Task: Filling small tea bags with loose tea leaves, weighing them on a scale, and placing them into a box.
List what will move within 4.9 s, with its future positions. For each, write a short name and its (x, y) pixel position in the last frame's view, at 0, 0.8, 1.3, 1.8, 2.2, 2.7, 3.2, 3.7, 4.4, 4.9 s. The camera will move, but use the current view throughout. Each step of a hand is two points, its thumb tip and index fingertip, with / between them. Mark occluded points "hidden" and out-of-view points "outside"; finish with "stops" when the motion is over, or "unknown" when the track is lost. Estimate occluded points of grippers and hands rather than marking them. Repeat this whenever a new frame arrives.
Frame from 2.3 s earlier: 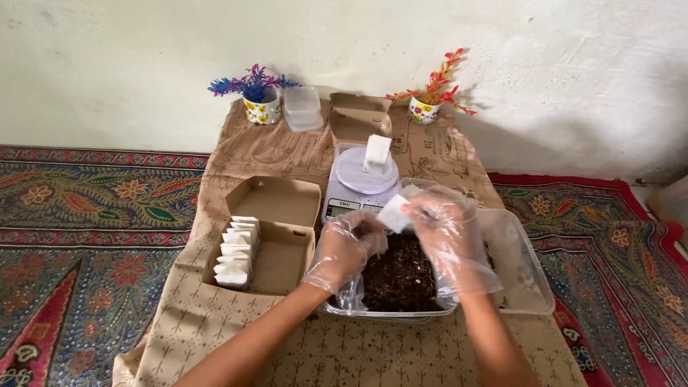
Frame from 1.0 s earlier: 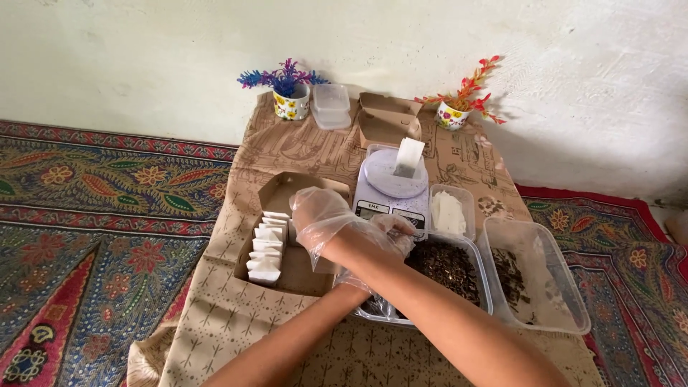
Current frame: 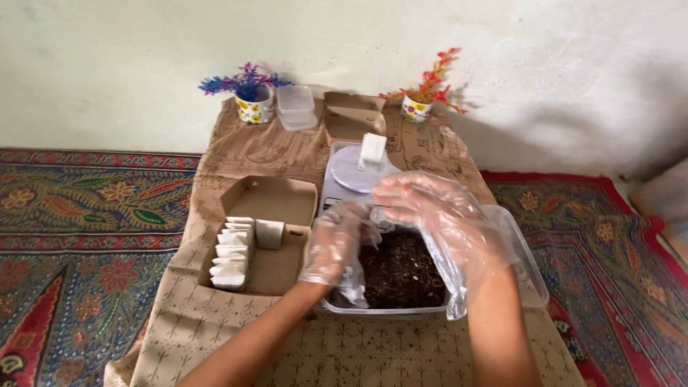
empty white tea bag: hidden hidden hidden hidden hidden hidden hidden hidden (439, 202) (404, 222)
left hand: (364, 210)/(377, 213) (404, 224)/(405, 239) (421, 276)/(430, 283) (424, 289)/(435, 304) (428, 266)/(430, 269) (367, 221)/(370, 213) (365, 213)/(374, 220) (370, 216)/(380, 225) (369, 216)/(378, 222) (370, 204)/(380, 201)
right hand: (405, 193)/(382, 183) (483, 160)/(433, 122) (459, 178)/(424, 127) (434, 166)/(455, 126) (420, 177)/(439, 168) (437, 206)/(428, 207) (404, 187)/(403, 188) (403, 181)/(402, 179) (450, 176)/(447, 172) (410, 191)/(405, 192)

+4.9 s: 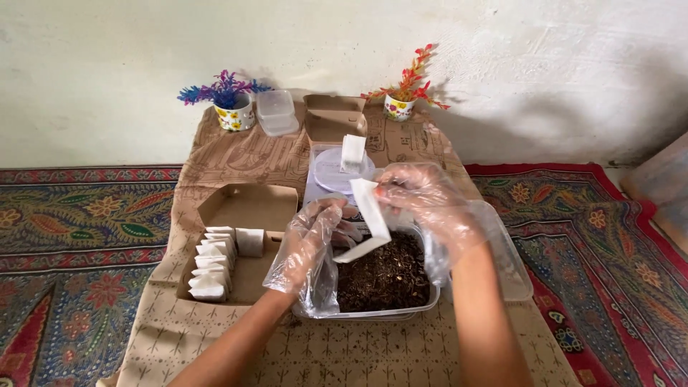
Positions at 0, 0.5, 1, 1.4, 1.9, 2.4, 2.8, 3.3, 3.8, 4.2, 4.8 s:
empty white tea bag: (372, 223) (350, 217) (362, 225) (345, 217) (342, 208) (342, 206) (349, 215) (352, 212) (348, 196) (323, 231) (347, 223)
left hand: (338, 206)/(349, 203) (343, 219)/(336, 215) (360, 236)/(351, 231) (345, 220)/(337, 225) (348, 225)/(346, 220) (341, 223)/(342, 221) (343, 214)/(334, 218) (357, 226)/(353, 228) (349, 215)/(350, 219) (346, 229)/(356, 231) (339, 220)/(319, 190)
right hand: (376, 190)/(372, 192) (355, 197)/(355, 191) (355, 192)/(360, 189) (383, 237)/(359, 199) (341, 216)/(346, 204) (346, 216)/(354, 214) (360, 220)/(364, 212) (361, 214)/(356, 191) (366, 206)/(361, 195) (342, 208)/(345, 214) (351, 220)/(359, 220)

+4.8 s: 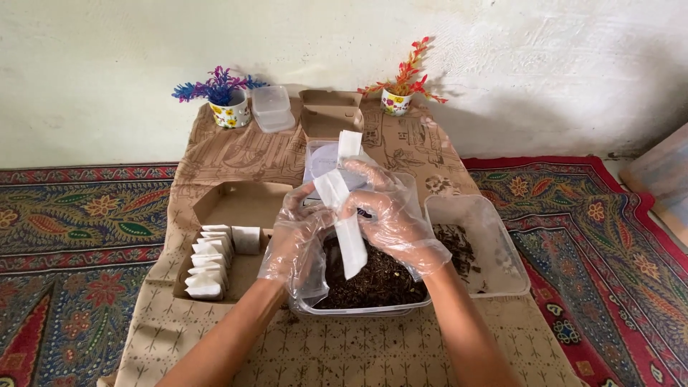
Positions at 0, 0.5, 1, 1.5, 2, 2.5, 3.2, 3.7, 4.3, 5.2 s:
empty white tea bag: (343, 218) (330, 203) (337, 200) (339, 202) (343, 216) (353, 227) (355, 203) stops
left hand: (334, 216)/(314, 185) (334, 209)/(327, 208) (335, 210)/(324, 213) (327, 211)/(319, 212) (347, 220)/(334, 216) (356, 229)/(352, 225) (346, 215)/(337, 204) (350, 210)/(343, 206) (345, 215)/(346, 208) (356, 223)/(346, 211)
right hand: (347, 216)/(354, 215) (345, 218)/(351, 215) (350, 207)/(360, 208) (340, 210)/(364, 219) (350, 211)/(351, 180) (349, 223)/(348, 213) (371, 187)/(379, 205) (349, 207)/(342, 213) (351, 214)/(353, 214) (355, 209)/(353, 211)

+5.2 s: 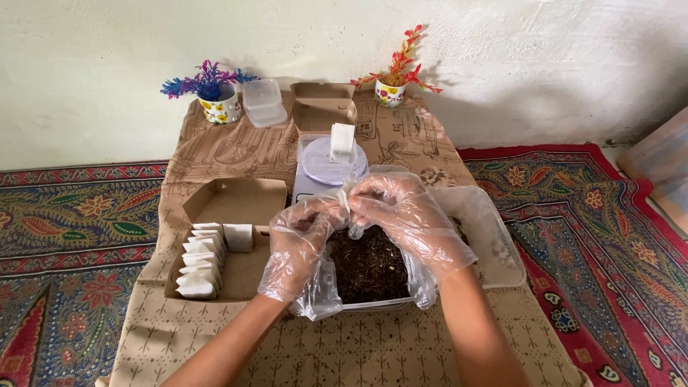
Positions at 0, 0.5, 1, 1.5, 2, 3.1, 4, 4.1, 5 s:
empty white tea bag: (346, 202) (345, 199) (346, 197) (347, 196) (350, 205) (350, 216) (348, 208) (350, 200) (349, 197)
left hand: (347, 217)/(337, 205) (356, 211)/(344, 206) (352, 212)/(346, 208) (354, 205)/(340, 201) (344, 206)/(326, 180) (350, 217)/(339, 202) (351, 209)/(344, 202) (346, 217)/(340, 203) (355, 223)/(346, 204)
right hand: (344, 203)/(343, 206) (343, 211)/(344, 207) (344, 207)/(347, 209) (342, 201)/(348, 211) (358, 199)/(359, 204) (351, 203)/(353, 202) (350, 200)/(357, 207) (354, 198)/(357, 201) (350, 211)/(360, 218)

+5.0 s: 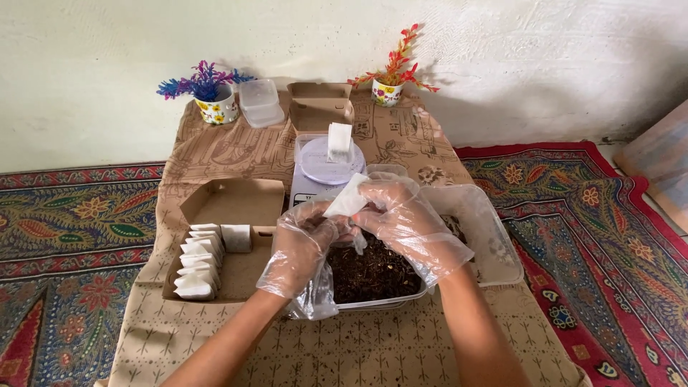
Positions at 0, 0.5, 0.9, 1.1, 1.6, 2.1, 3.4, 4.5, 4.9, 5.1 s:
empty white tea bag: (347, 198) (343, 196) (336, 190) (330, 186) (326, 187) stops
left hand: (353, 223)/(345, 205) (338, 205)/(338, 196) (328, 203)/(325, 195) (323, 198)/(322, 190) (332, 203)/(325, 194) (315, 194)/(313, 193) (312, 198)/(312, 195) (312, 201)/(312, 190) (313, 198)/(312, 192) (311, 199)/(311, 196)
right hand: (348, 212)/(358, 218) (338, 214)/(348, 213) (372, 204)/(352, 194) (375, 221)/(357, 214) (365, 258)/(354, 249) (336, 258)/(331, 252) (321, 236)/(318, 236) (356, 267)/(349, 268) (342, 249)/(341, 252) (321, 258)/(324, 263)

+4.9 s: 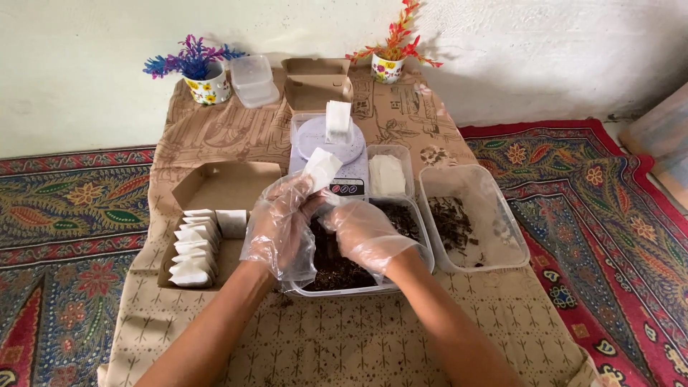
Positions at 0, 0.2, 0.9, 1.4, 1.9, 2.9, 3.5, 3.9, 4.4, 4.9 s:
empty white tea bag: (320, 170) (320, 168) (318, 168) (318, 168) (318, 169) (315, 167) (316, 165) (329, 176) (354, 200) (356, 203)
small metal spoon: hidden hidden hidden hidden hidden hidden hidden (368, 200) (380, 190) (378, 194)
left hand: (311, 181)/(310, 174) (309, 181)/(309, 178) (307, 179)/(308, 174) (304, 182)/(306, 178) (305, 182)/(308, 175) (300, 187)/(307, 179) (299, 193)/(307, 190) (317, 188)/(319, 186) (341, 204)/(340, 198) (356, 203)/(352, 199)
right hand: (342, 233)/(341, 236) (320, 242)/(324, 248) (352, 232)/(347, 234) (334, 209)/(329, 219) (343, 225)/(343, 228) (317, 249)/(322, 244) (321, 242)/(320, 238) (362, 204)/(355, 197) (372, 200)/(372, 185) (370, 204)/(367, 192)

